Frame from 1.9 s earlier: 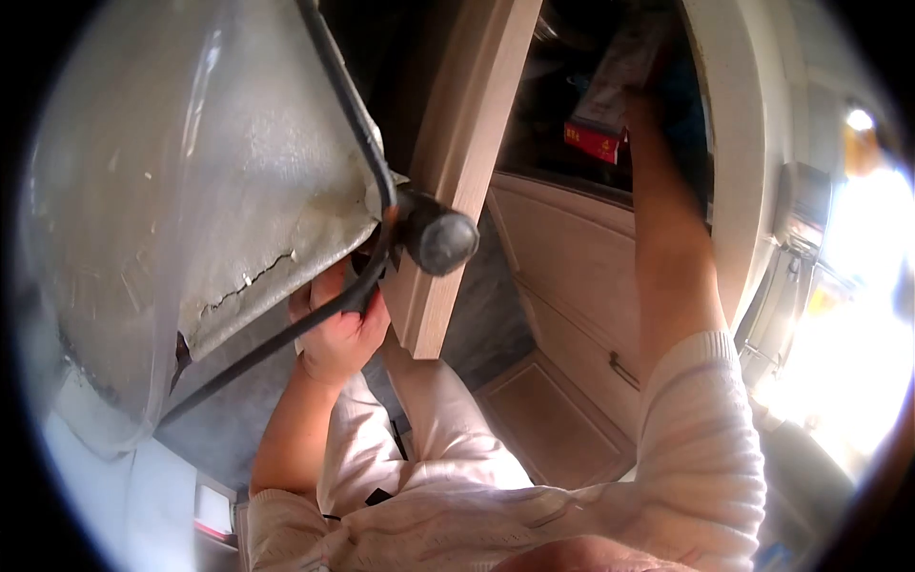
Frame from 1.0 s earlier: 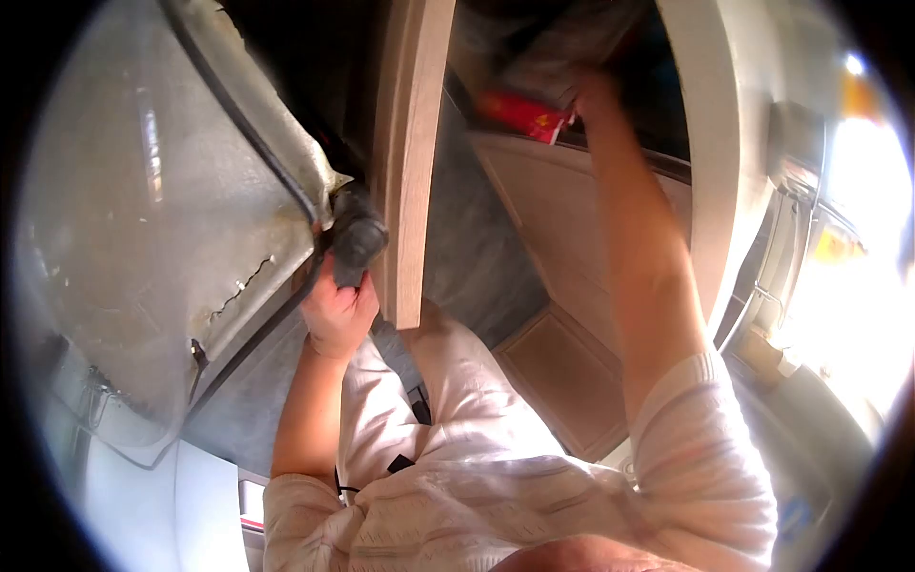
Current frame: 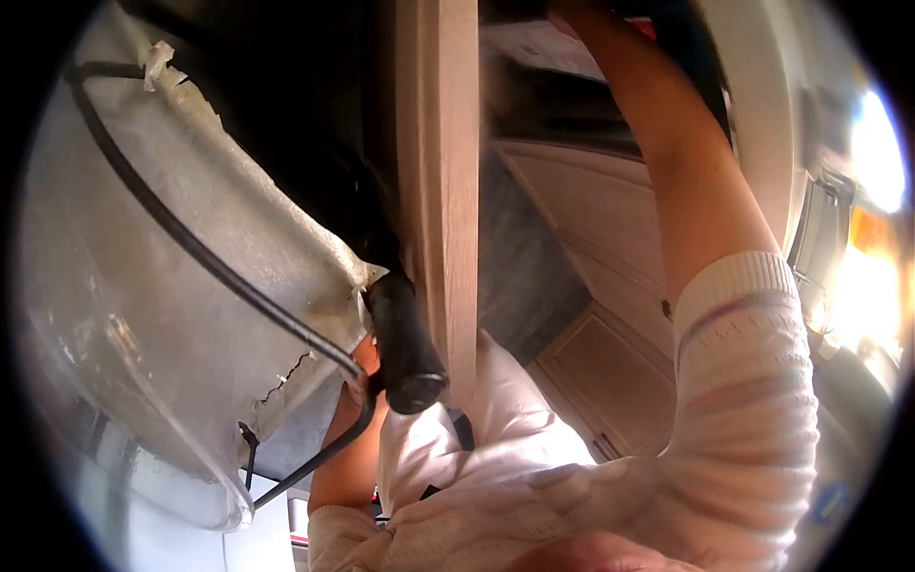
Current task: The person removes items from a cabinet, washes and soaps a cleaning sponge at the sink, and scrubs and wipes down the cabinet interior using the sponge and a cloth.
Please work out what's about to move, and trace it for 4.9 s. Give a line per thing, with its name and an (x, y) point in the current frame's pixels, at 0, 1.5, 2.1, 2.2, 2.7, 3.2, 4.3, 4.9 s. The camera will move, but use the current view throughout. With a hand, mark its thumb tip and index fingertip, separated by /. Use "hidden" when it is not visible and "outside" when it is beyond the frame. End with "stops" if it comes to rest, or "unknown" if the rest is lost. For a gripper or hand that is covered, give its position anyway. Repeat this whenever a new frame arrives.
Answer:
light wooden cabinet door: (436, 186) (341, 211) (489, 156) (568, 138) (740, 447) (566, 364) (644, 405) (695, 467)
roll of patterned cleaning rags: hidden hidden hidden hidden hidden (703, 454) (688, 480) (686, 430)
left hand: (423, 308)/(383, 298) (399, 328)/(357, 315) (496, 326)/(474, 296) (507, 338)/(495, 296) (632, 386)/(647, 363) (478, 317)/(481, 288) (597, 310)/(580, 262) (696, 415)/(687, 374)
right hand: (558, 19)/(557, 11) (556, 3)/outside (567, 280)/(531, 250) (633, 318)/(588, 270) (576, 423)/(563, 385) (679, 443)/(674, 438) (654, 486)/(670, 463) (637, 438)/(678, 408)

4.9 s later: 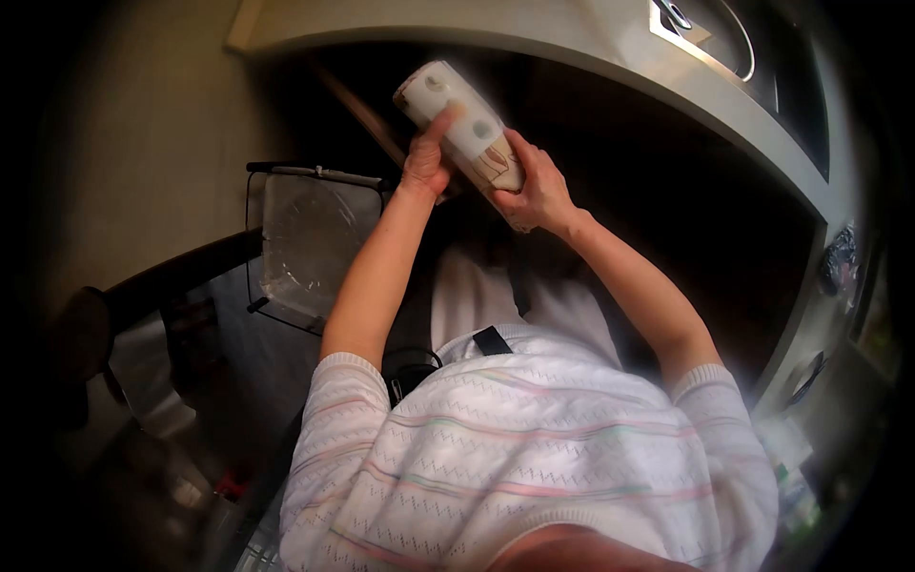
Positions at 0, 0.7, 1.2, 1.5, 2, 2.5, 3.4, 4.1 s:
light wooden cabinet door: (365, 117) (365, 117) (365, 117) (375, 148) (399, 147) (384, 151) stops
roll of patterned cleaning rags: (465, 129) (496, 133) (489, 144) (609, 172) (848, 350) (857, 331) (849, 329) (849, 329)
clear plastic pack of dark cloths: (839, 262) (839, 262) (839, 262) (839, 262) (839, 262) (839, 262) (827, 258) (529, 173)
left hand: (446, 111)/(454, 102) (483, 140)/(489, 127) (451, 154)/(474, 138) (457, 209)/(469, 182) (465, 198)/(467, 174) (458, 188)/(456, 169) (486, 162)/(487, 147) (531, 192)/(533, 178)
right hand: (495, 193)/(506, 129) (531, 187)/(520, 182) (528, 189)/(533, 180) (636, 240)/(634, 221) (842, 384)/(842, 389) unknown

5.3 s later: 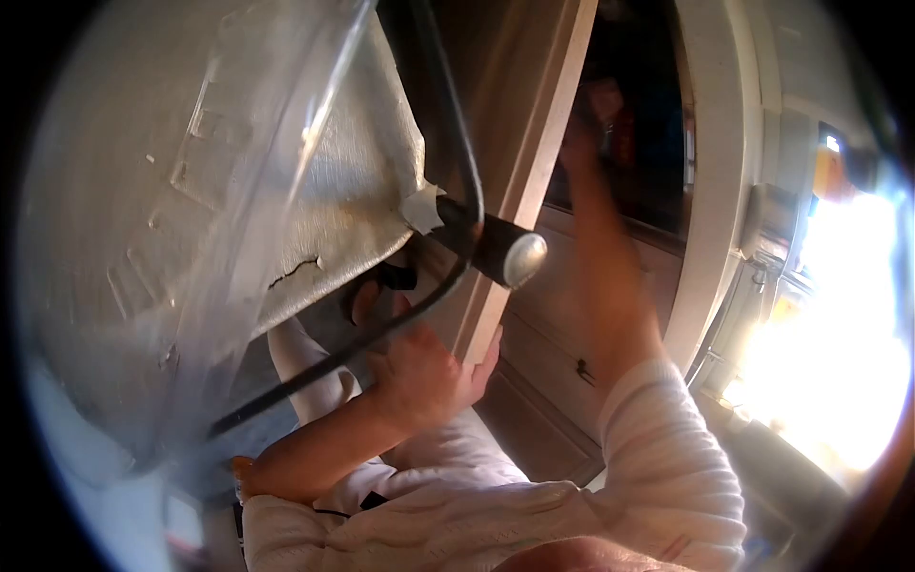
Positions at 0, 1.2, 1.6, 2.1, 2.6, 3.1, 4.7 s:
light wooden cabinet door: (515, 150) (539, 100) (564, 172) (599, 164) (586, 151) (551, 89) hidden
left hand: (483, 340)/(500, 276) (505, 265)/(519, 226) (487, 346)/(497, 322) (529, 328)/(536, 307) (609, 254)/(607, 238) (559, 219)/(570, 215) outside
right hand: (565, 111)/(575, 95) (631, 27)/(644, 21) (605, 59)/(621, 51) (522, 350)/(517, 338) (545, 403)/(541, 389) (451, 525)/(449, 514) unknown

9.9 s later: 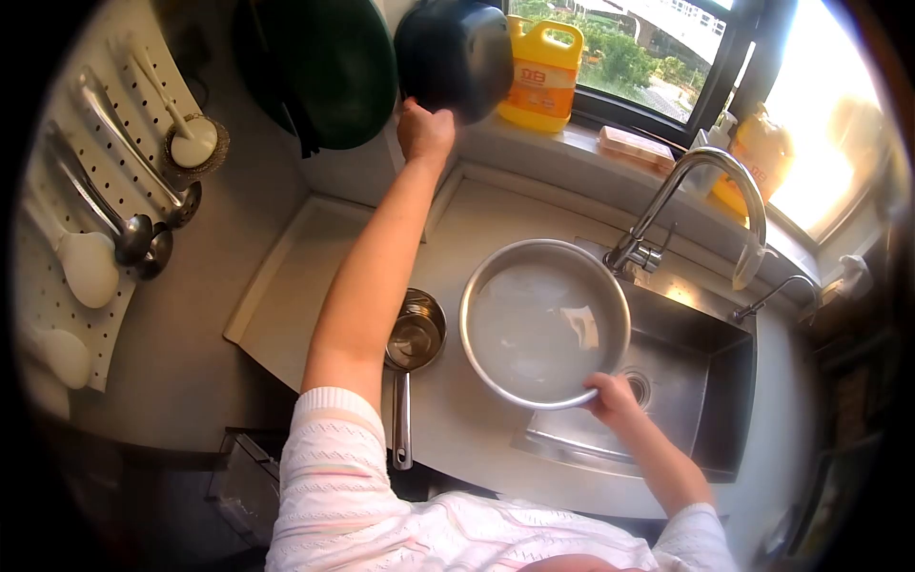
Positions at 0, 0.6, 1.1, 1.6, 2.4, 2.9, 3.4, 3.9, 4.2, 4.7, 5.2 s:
round steel basin of cloudy water: (545, 323) (506, 301) stops
dark blue plastic basin with handles: (453, 60) (445, 66) (521, 57) (722, 314) (626, 374) (627, 383) (631, 395) (627, 385) stops
left hand: (432, 114)/(409, 96) (453, 101)/(439, 99) (448, 59)/(448, 57) (562, 319)/(559, 304) (585, 401)/(585, 401) (589, 407)/(592, 405) (648, 336)/(653, 347) (603, 353)/(602, 341) (580, 366)/(579, 339) (584, 371)/(583, 340) (639, 330)/(648, 305)
right hand: (586, 380)/(581, 367) (547, 345)/(542, 349) (627, 433)/(619, 423) (705, 475)/(696, 468) (687, 264)/(677, 242) (666, 315)/(659, 307) (644, 349)/(638, 351) (651, 382)/(651, 375) (652, 397)/(652, 388) (657, 416)/(658, 404) (668, 448)/(668, 443)

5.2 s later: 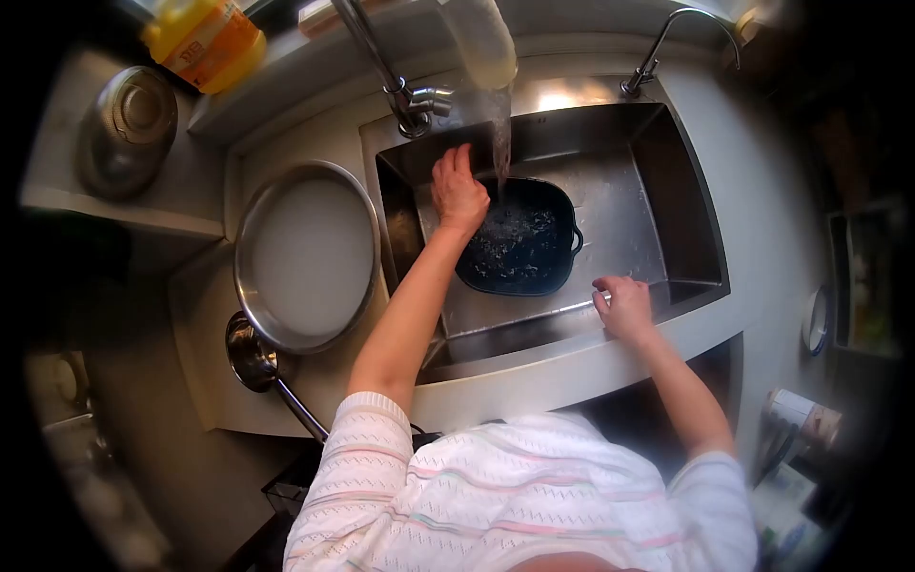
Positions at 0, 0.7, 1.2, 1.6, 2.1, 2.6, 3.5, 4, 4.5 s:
chrome faucet lever: (442, 102) (446, 103) (442, 102) (446, 99) (438, 92) (467, 51) stops
yellow detergent jug with pump: outside outside outside outside outside outside (705, 129) (562, 17) (561, 25)
gray dishcloth: hidden hidden hidden hidden outside outside (746, 83) outside outside
left hand: (472, 179)/(466, 145) (478, 103)/(488, 84) (475, 104)/(483, 88) (491, 93)/(487, 79) (471, 103)/(483, 82) (480, 128)/(483, 110) (560, 258)/(560, 242) (596, 128)/(588, 93) (615, 84)/(590, 44)
right hand: (600, 294)/(599, 286) (604, 293)/(602, 292) (604, 293)/(604, 290) (610, 274)/(607, 269) outside outside (748, 92)/(740, 62) outside outside

